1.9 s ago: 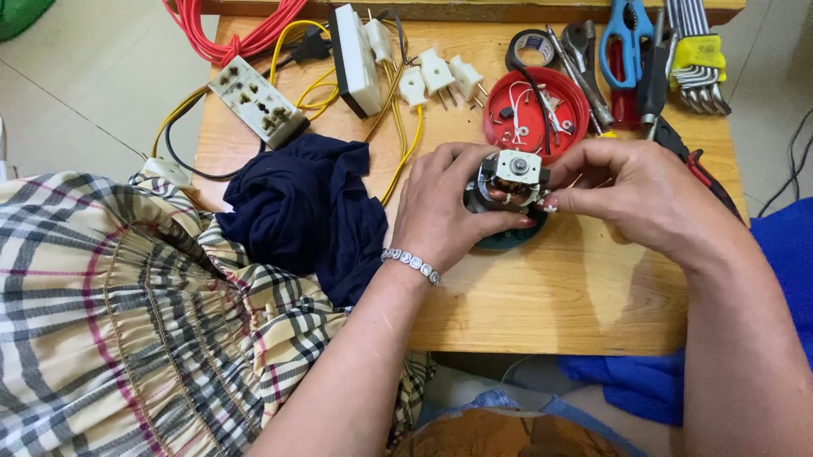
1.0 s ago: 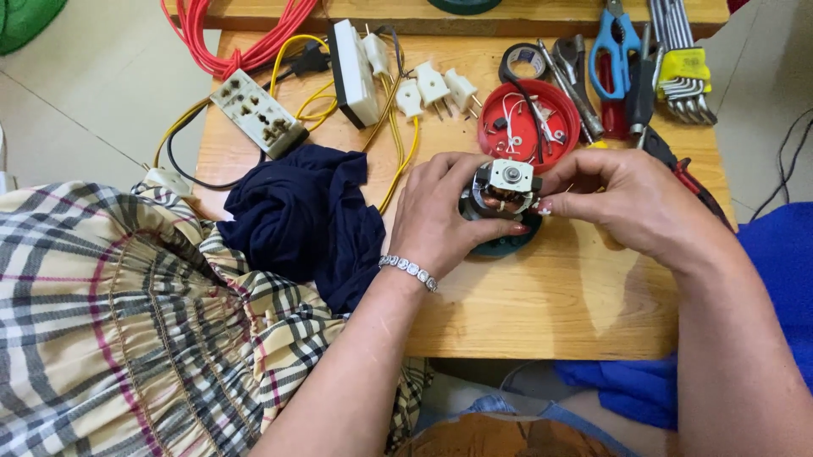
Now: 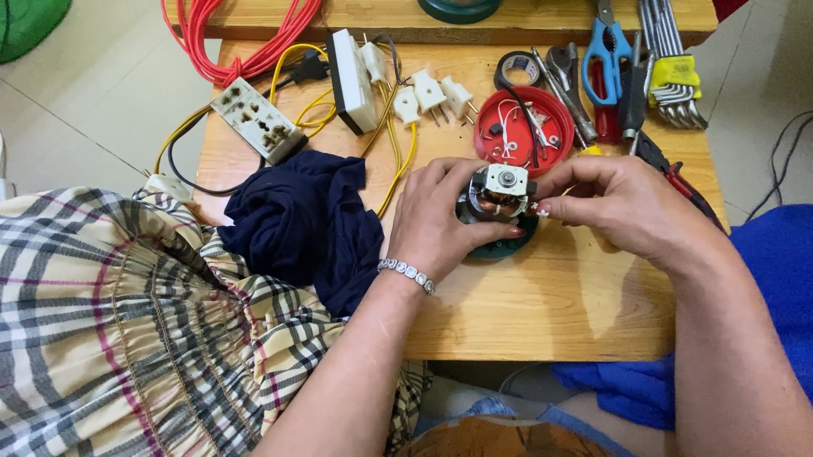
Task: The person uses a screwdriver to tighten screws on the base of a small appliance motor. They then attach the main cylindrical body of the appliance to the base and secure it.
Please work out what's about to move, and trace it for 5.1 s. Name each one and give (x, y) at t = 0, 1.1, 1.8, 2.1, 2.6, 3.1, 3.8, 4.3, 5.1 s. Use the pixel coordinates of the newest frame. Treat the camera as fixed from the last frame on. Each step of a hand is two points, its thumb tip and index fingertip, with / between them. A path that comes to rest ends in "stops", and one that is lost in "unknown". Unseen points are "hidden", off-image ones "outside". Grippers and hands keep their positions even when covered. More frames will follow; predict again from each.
small motor on round green base: (498, 209) (497, 210) (492, 209) (488, 204) (487, 200) (483, 200) (506, 197) (490, 200) (516, 189)
left hand: (513, 236)/(490, 175) (512, 236)/(489, 171) (508, 237)/(482, 172) (490, 251)/(474, 146) (406, 153)/(402, 158) (416, 226)/(425, 206) (445, 245)/(448, 235) (426, 228)/(428, 220) (419, 220)/(423, 203)
right hand: (547, 208)/(538, 203) (544, 212)/(538, 202) (545, 208)/(533, 197) (537, 228)/(527, 184) (532, 226)/(525, 180) (482, 224)/(502, 166) (510, 222)/(522, 164) (491, 227)/(500, 164) (530, 209)/(541, 159)

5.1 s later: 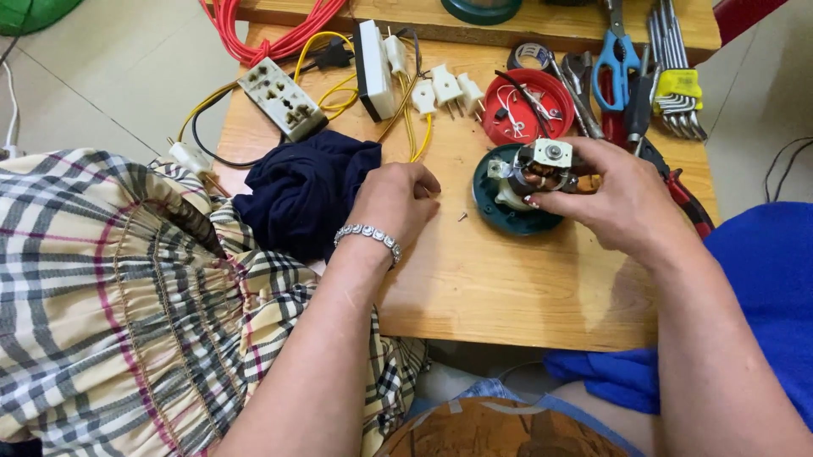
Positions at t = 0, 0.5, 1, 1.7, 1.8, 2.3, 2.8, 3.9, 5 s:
small motor on round green base: (527, 184) (519, 186) (495, 192) stops
left hand: (428, 211)/(432, 194) (451, 209)/(445, 209) (442, 156)/(444, 137) (463, 171)/(471, 159) (463, 173)/(470, 159) (465, 182)/(473, 157) (461, 185)/(477, 159) (458, 179)/(472, 154) (458, 184)/(479, 160)
right hand: (540, 205)/(553, 156) (534, 206)/(541, 161) (509, 217)/(517, 155) stops

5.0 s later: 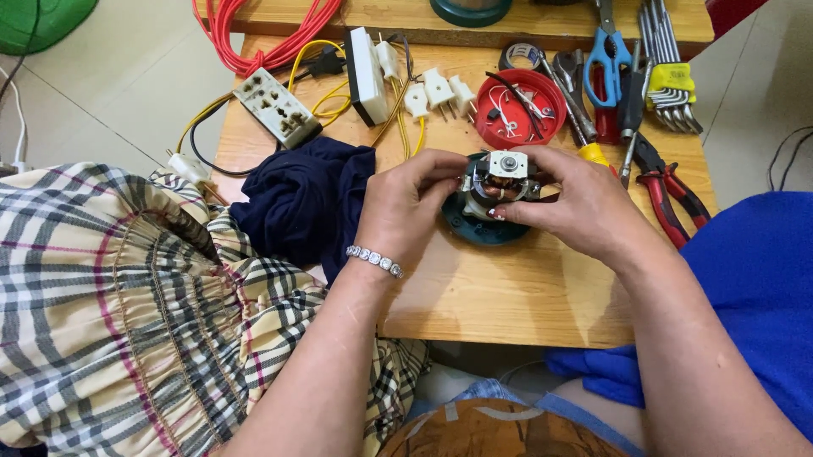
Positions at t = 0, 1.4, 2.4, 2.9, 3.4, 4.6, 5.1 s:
left hand: (452, 186)/(472, 162) (456, 182)/(454, 172) (457, 186)/(459, 167) (453, 185)/(458, 174) (451, 183)/(459, 164) (450, 180)/(457, 173) (449, 184)/(456, 176)
right hand: (501, 217)/(511, 157) (501, 222)/(509, 160) (501, 221)/(510, 160) (501, 221)/(510, 160) (500, 225)/(508, 161) (542, 191)/(540, 179) (546, 195)/(535, 180)

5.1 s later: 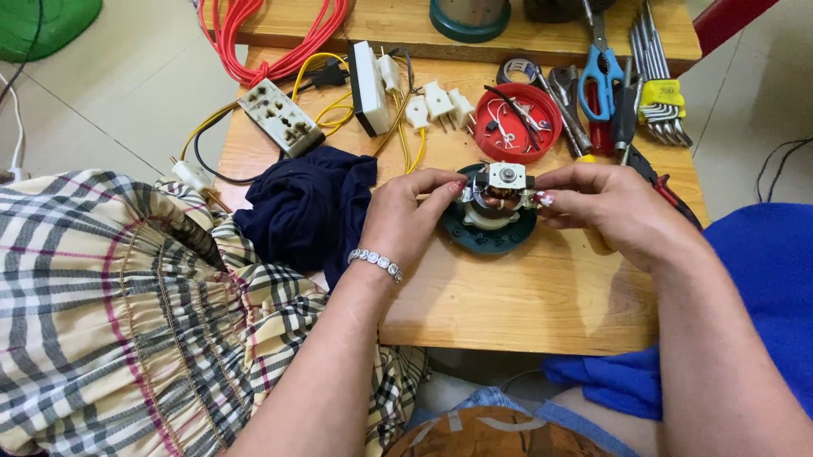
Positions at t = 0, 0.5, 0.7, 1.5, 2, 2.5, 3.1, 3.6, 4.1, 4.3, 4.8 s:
left hand: (452, 190)/(459, 183) (462, 222)/(463, 178) (460, 213)/(463, 179) (450, 204)/(456, 179) (455, 206)/(459, 186) (455, 205)/(459, 186) (459, 216)/(460, 187) (463, 218)/(463, 188) (456, 204)/(459, 173) (453, 196)/(453, 162) (464, 206)/(439, 129)
right hand: (547, 201)/(537, 187) (550, 194)/(538, 191) (544, 193)/(535, 185) (551, 206)/(538, 186) (536, 217)/(528, 189) (539, 218)/(529, 183) (548, 200)/(543, 184) (543, 199)/(542, 191) (542, 194)/(546, 191) (539, 196)/(541, 193) (559, 185)/(577, 175)

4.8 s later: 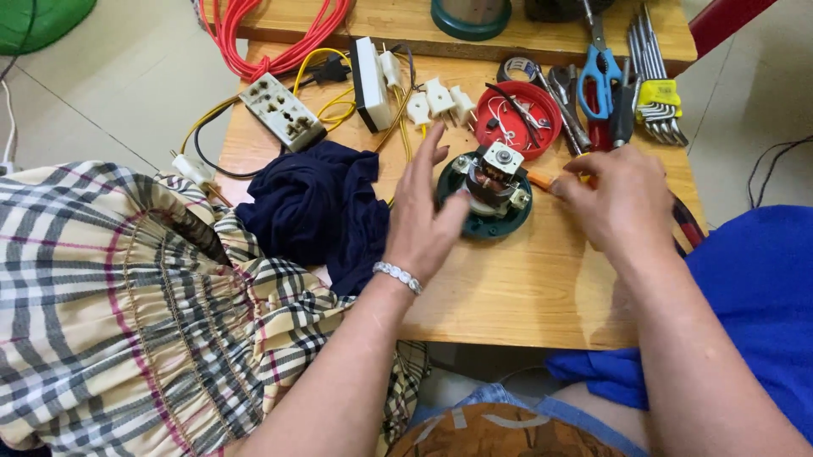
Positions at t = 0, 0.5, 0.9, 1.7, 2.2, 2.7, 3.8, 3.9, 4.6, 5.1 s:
small motor on round green base: (488, 188) (490, 185) (491, 181) (497, 183) (504, 194) (496, 192) (492, 187) stops
slim orange screwdriver: (546, 184) (556, 165) (640, 117) (570, 156) (563, 163) (557, 173) (554, 162) stops
left hand: (464, 200)/(439, 123) (512, 228)/(462, 121) (477, 229)/(466, 123) (510, 221)/(467, 148) (515, 228)/(486, 201) (516, 233)/(501, 208) (512, 220)/(479, 222) (511, 220)/(478, 221) (513, 220)/(480, 221) (507, 219)/(486, 215)
right hand: (557, 181)/(574, 171) (585, 171)/(587, 162) (689, 73)/(689, 59) (590, 125)/(596, 73) (579, 143)/(569, 95) (575, 158)/(554, 100) (574, 151)/(540, 81) (568, 146)/(538, 105) (562, 150)/(540, 84) (562, 140)/(545, 83)

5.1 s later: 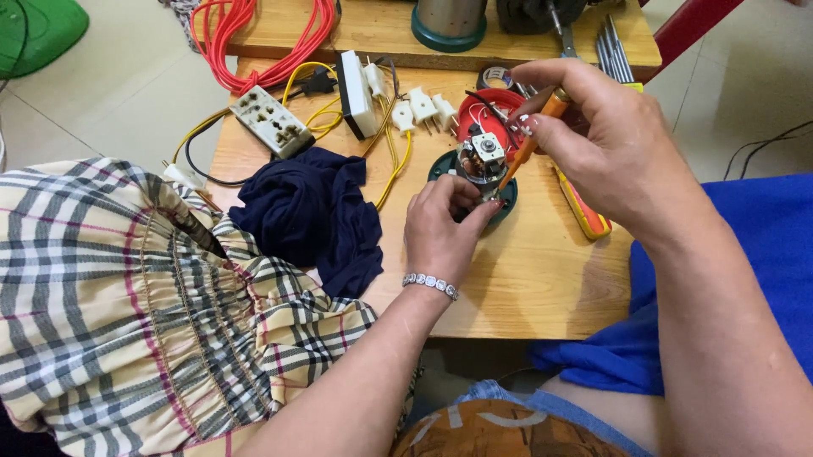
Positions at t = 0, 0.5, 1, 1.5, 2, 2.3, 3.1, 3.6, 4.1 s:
right hand: (540, 125)/(522, 74) (527, 131)/(508, 75) (544, 132)/(527, 72) (526, 125)/(526, 79) (528, 121)/(552, 88) (546, 133)/(535, 74) (520, 135)/(520, 96) (529, 139)/(512, 93) (530, 142)/(521, 100)

